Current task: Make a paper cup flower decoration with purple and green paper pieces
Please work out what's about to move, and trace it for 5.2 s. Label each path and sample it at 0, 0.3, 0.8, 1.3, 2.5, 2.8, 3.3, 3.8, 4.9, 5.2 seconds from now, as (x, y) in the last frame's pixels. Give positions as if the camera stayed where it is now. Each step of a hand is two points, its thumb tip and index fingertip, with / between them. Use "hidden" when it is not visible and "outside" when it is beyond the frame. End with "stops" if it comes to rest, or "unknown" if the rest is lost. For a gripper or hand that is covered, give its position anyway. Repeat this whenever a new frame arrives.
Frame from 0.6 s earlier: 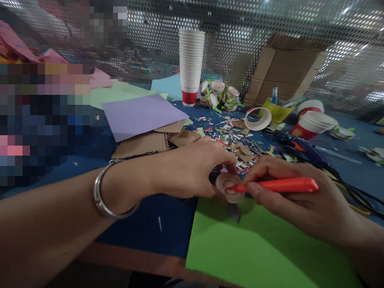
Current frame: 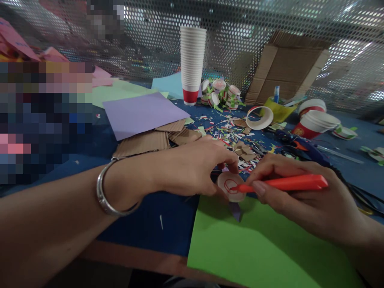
red marker pen: (282, 184) (276, 176) (275, 178) (282, 185) (287, 184) (280, 177) (278, 178) (286, 184) (281, 179) (285, 181)
right hand: (252, 185)/(252, 192) (246, 176)/(245, 179) (245, 179)/(245, 182) (251, 184)/(253, 193) (253, 181)/(255, 190) (251, 174)/(250, 181) (250, 176)/(251, 184) (253, 181)/(257, 192) (252, 176)/(257, 187) (254, 178)/(258, 190)

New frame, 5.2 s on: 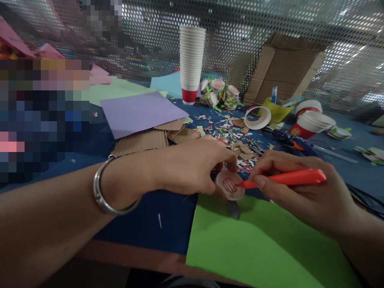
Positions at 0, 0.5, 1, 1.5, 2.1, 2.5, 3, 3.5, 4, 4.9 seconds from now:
red marker pen: (283, 179) (300, 172) (289, 176) (272, 179) (272, 175) (273, 173) (278, 175) (272, 181) (274, 175) (279, 181)
right hand: (252, 176)/(257, 188) (264, 167)/(265, 178) (258, 172)/(261, 181) (245, 177)/(245, 184) (247, 174)/(248, 182) (249, 170)/(252, 179) (250, 171)/(253, 181) (245, 180)/(245, 186) (248, 173)/(252, 184) (249, 181)/(253, 190)

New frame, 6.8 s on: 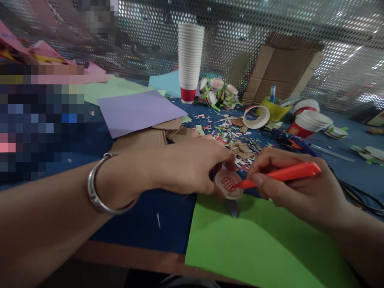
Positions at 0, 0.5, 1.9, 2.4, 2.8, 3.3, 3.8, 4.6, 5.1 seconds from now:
red marker pen: (279, 176) (297, 167) (278, 151) (287, 153) (288, 154) (295, 159) (285, 166) (279, 168) (284, 170)
right hand: (251, 175)/(255, 186) (263, 164)/(264, 174) (255, 150)/(251, 150) (261, 150)/(255, 149) (260, 151)/(255, 153) (265, 159)/(260, 165) (257, 168)/(254, 172) (255, 168)/(251, 172) (257, 171)/(254, 176)

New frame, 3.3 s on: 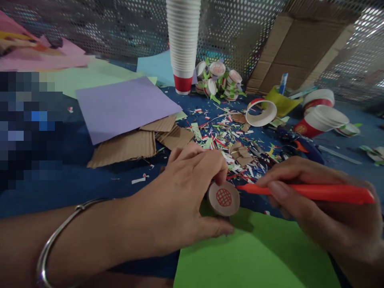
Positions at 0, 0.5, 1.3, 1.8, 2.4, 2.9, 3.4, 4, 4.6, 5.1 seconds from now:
red marker pen: (306, 191) (291, 195) (285, 196) (290, 199) (291, 202) (293, 206) (289, 207) (288, 205) (278, 205) (276, 202)
left hand: (234, 233)/(218, 188) (227, 211)/(222, 189) (228, 213)/(216, 193) (228, 215)/(217, 194) (232, 218)/(219, 196) (233, 218)/(219, 195) (235, 220)/(220, 196) (233, 220)/(221, 197) (236, 215)/(223, 198) (235, 216)/(224, 196)
right hand: (269, 182)/(262, 191) (257, 189)/(254, 195) (255, 189)/(251, 195) (257, 193)/(254, 201) (258, 194)/(260, 207) (257, 197)/(258, 211) (252, 200)/(257, 214) (251, 198)/(259, 215) (245, 207)/(250, 217) (243, 200)/(249, 217)

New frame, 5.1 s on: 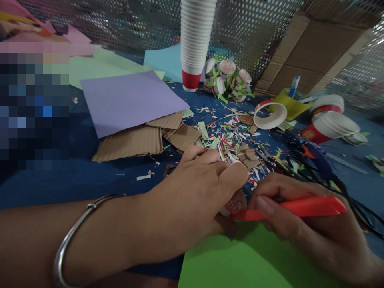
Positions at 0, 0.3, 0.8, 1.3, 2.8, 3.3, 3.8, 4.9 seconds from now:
red marker pen: (289, 209) (282, 204) (276, 210) (281, 201) (283, 195) (283, 194) (296, 202) (282, 201)
left hand: (241, 220)/(232, 198) (240, 219)/(231, 199) (231, 211)/(231, 200) (237, 217)/(231, 200) (233, 220)/(235, 189) (233, 224)/(232, 193) (235, 218)/(232, 194) (237, 216)/(235, 190)
right hand: (254, 204)/(259, 222) (251, 200)/(255, 216) (242, 206)/(241, 215) (247, 194)/(247, 205) (253, 185)/(253, 195) (253, 185)/(254, 193) (260, 190)/(259, 198) (248, 195)/(247, 203)

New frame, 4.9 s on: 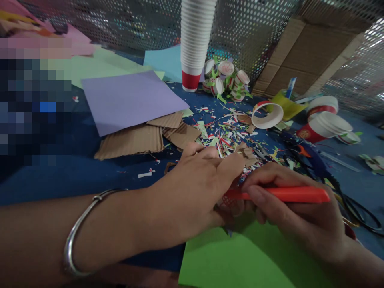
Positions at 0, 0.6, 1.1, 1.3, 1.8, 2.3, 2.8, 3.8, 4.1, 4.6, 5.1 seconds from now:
red marker pen: (277, 194) (299, 179) (282, 188) (279, 190) (283, 195) (285, 197) (289, 199) (294, 202) (297, 204) (297, 209) (296, 212)
left hand: (236, 211)/(233, 186) (233, 211)/(234, 189) (233, 216)/(237, 183) (235, 220)/(238, 184) (234, 220)/(236, 186) (235, 215)/(235, 189) (235, 216)/(235, 190) (234, 217)/(234, 191) (234, 218)/(234, 188) (238, 218)/(233, 190) (233, 217)/(233, 189)
right hand: (246, 190)/(244, 197) (272, 165)/(268, 178) (255, 178)/(254, 192) (255, 180)/(253, 192) (257, 183)/(254, 194) (257, 185)/(255, 196) (261, 188)/(260, 200) (264, 188)/(265, 204) (265, 189)/(265, 203) (265, 195)/(266, 212) (263, 200)/(268, 219)

